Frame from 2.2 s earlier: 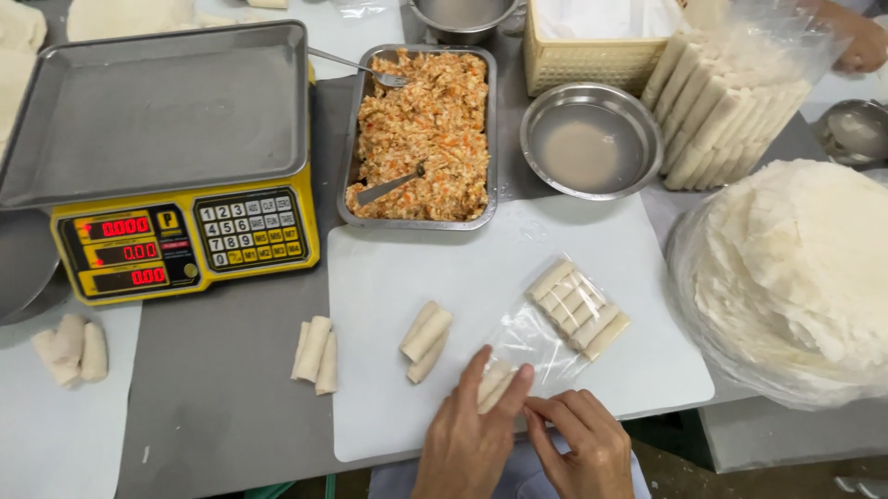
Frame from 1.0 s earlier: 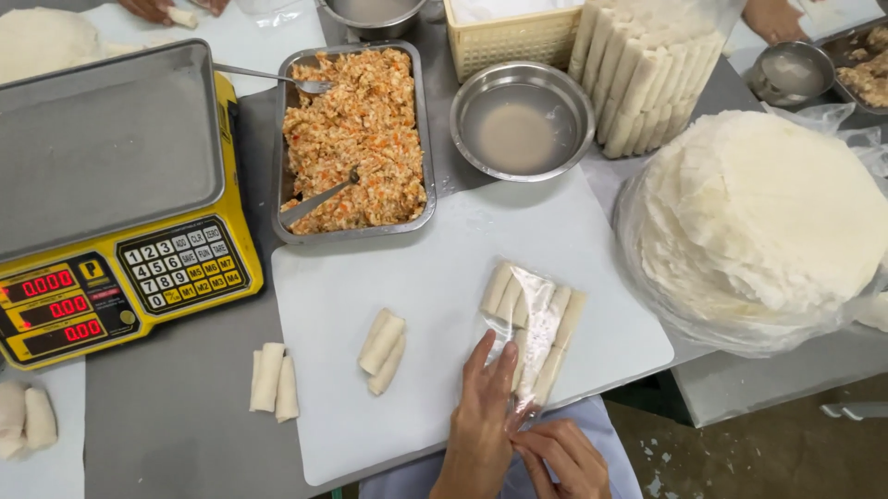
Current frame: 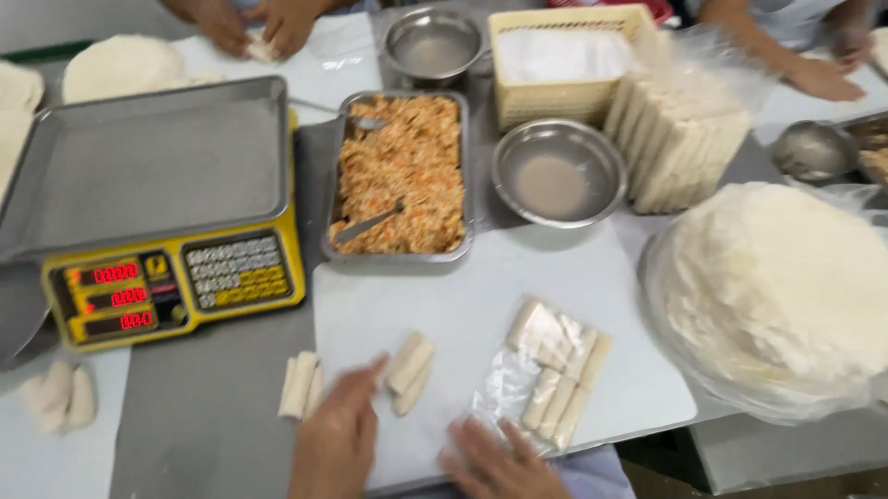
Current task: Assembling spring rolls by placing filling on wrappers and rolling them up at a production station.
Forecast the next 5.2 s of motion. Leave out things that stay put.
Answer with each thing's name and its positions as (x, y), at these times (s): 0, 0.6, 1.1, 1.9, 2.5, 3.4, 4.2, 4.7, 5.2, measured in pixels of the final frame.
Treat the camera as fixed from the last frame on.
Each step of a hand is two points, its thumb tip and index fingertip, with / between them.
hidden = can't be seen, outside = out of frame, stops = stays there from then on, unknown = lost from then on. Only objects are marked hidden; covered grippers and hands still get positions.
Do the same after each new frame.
bunch of three spring rolls: (411, 370) (402, 369) (479, 403) (550, 413) (581, 403) (578, 395) (582, 378) (593, 349) (553, 184)
left hand: (369, 401)/(389, 364) (394, 365)/(402, 342) (367, 414)/(367, 381) (541, 420)/(538, 377) (522, 438)/(514, 384) (553, 404)/(551, 352) (589, 421)/(562, 346) (588, 364)/(604, 294) (559, 179)/(560, 177)
right hand: outside/(446, 452) (436, 398)/(400, 387) (477, 404)/(465, 376) (560, 407)/(554, 395) (620, 368)/(578, 366) (580, 390)/(561, 348) (646, 365)/(588, 330) (651, 370)/(647, 324) (597, 355)/(603, 325)

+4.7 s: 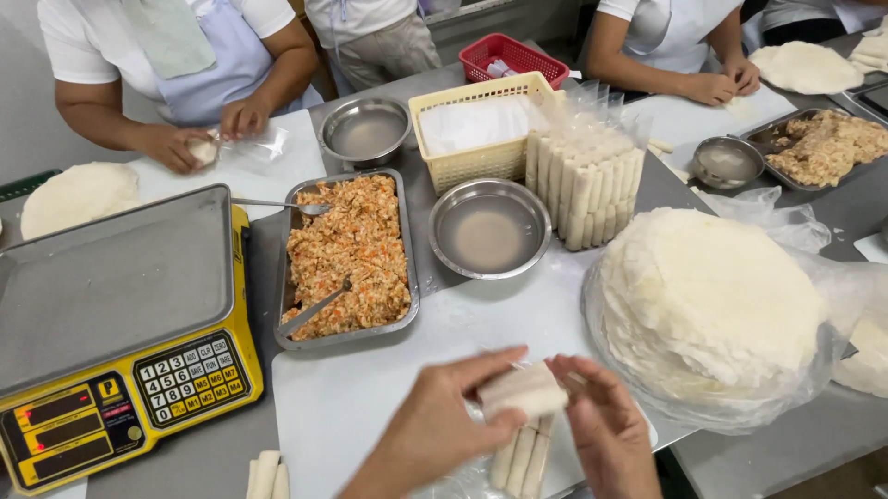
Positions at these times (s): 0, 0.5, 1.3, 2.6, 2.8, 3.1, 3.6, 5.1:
clear plastic bag of spring rolls: (508, 446) (508, 446) (508, 446) (493, 426) (492, 428) (490, 433) (493, 432) (511, 422)
bunch of three spring rolls: (520, 460) (520, 460) (520, 460) (520, 460) (520, 460) (496, 456) (499, 457) (532, 453)
bunch of three spring rolls: (522, 394) (476, 241) (481, 224) outside outside (444, 487) (454, 475) (486, 449)
left hand: (513, 411)/(520, 340) (476, 238)/(481, 234) (464, 220)/(492, 224) outside outside/(430, 498) outside/(436, 478) outside/(415, 477) (476, 488)/(497, 451)
right hand: (584, 403)/(577, 358) (549, 394)/(550, 363) (547, 414)/(547, 389) outside outside (502, 472)/(503, 412) (500, 479)/(504, 417) outside/(519, 494)

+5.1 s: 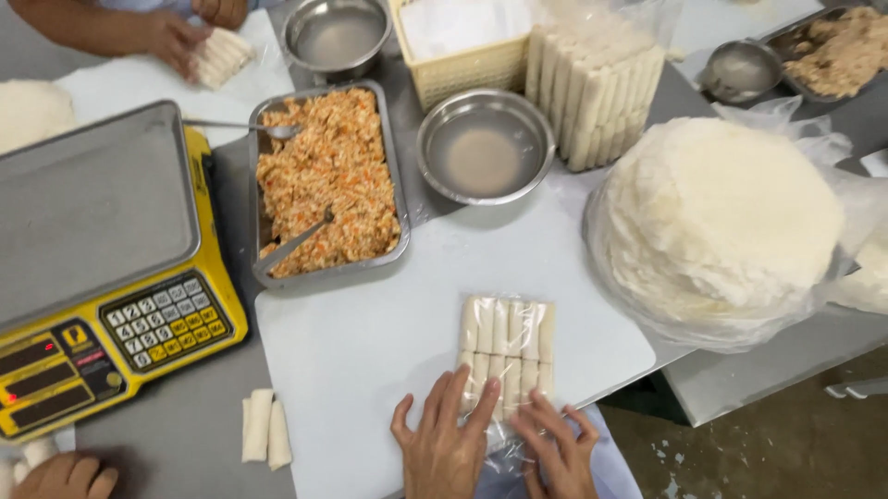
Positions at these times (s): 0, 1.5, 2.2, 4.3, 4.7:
clear plastic bag of spring rolls: (506, 353) (651, 93) (625, 95) (626, 104) (626, 104)
stack of wrappers in plastic: (721, 225) (721, 225) (721, 225) (721, 225) (715, 251)
left hand: (471, 417)/(493, 382) (664, 44)/(670, 47) (650, 174)/(673, 154) (320, 481)/(337, 449) (411, 464)/(433, 443)
right hand: (533, 450)/(514, 421) (661, 187)/(660, 190) (700, 139)/(685, 158) unknown

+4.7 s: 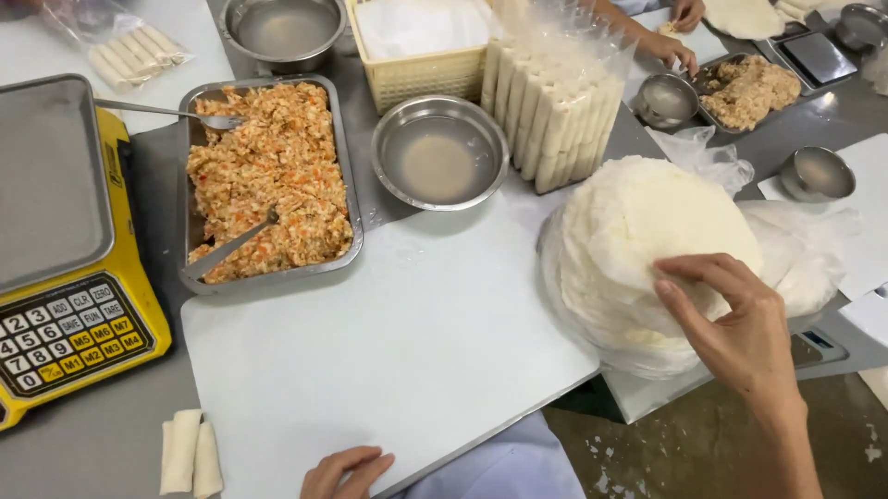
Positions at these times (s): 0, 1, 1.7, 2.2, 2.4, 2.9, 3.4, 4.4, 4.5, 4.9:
stack of wrappers in plastic: (655, 261) (625, 254) (637, 254) stops
thin round wrapper: hidden hidden (649, 230) (662, 230) (662, 231) (658, 233) (765, 256) (441, 373) (428, 391) (419, 379)
left hand: (371, 483)/(393, 458) (559, 255)/(539, 216) (574, 223)/(569, 200) (577, 225)/(574, 200) (578, 225)/(574, 204) (580, 226)/(577, 203) (579, 224)/(577, 205) (390, 407)/(381, 392) (371, 425)/(346, 399) (477, 426)/(469, 387)
right hand: (655, 286)/(655, 264) (685, 219)/(720, 197) (604, 214)/(610, 215) (611, 208)/(613, 213) (685, 187)/(670, 198) (637, 197)/(640, 195) (847, 254)/(849, 244) (524, 355)/(478, 360) (501, 389)/(477, 376) (504, 388)/(498, 384)

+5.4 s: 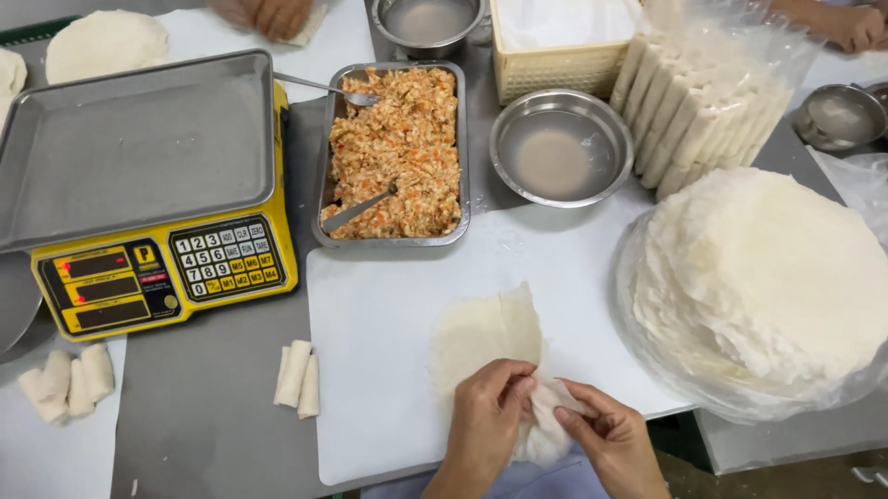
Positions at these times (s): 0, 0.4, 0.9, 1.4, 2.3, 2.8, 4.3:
thin round wrapper: (493, 358) (511, 360) (514, 362) (513, 361) (536, 385) (466, 350) (488, 367)
thin round wrapper: hidden hidden hidden hidden (573, 405) (581, 427) (768, 268)
left hand: (529, 381)/(537, 373) (557, 420)/(546, 375) (584, 473)/(563, 386) (550, 431)/(566, 377) (547, 373)/(542, 345) (483, 301)/(480, 273) (442, 418)/(466, 427)
right hand: (558, 412)/(554, 381) (582, 397)/(567, 394) (594, 392)/(572, 384) (592, 389)/(577, 372) (597, 370)/(573, 368) (585, 456)/(574, 460) (556, 410)/(532, 415)

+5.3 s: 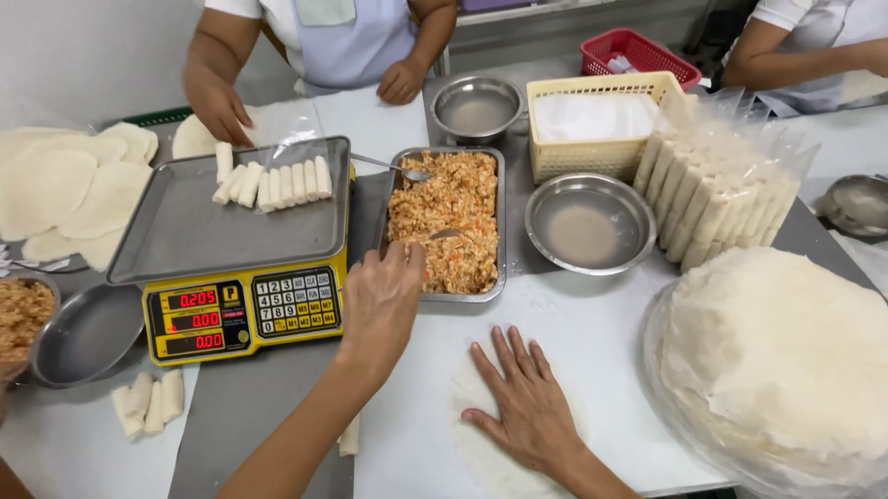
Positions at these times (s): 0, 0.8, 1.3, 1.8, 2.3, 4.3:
metal fork: (427, 238) (425, 278) (430, 284) (473, 408) (473, 450) (417, 312)
left hand: (395, 274)/(409, 266) (394, 288)/(419, 277) (412, 291)/(425, 287) (422, 442)/(448, 416) (428, 458)/(458, 445) (453, 386)/(479, 367)
right hand: (461, 413)/(472, 346) (479, 487)/(476, 442) unknown

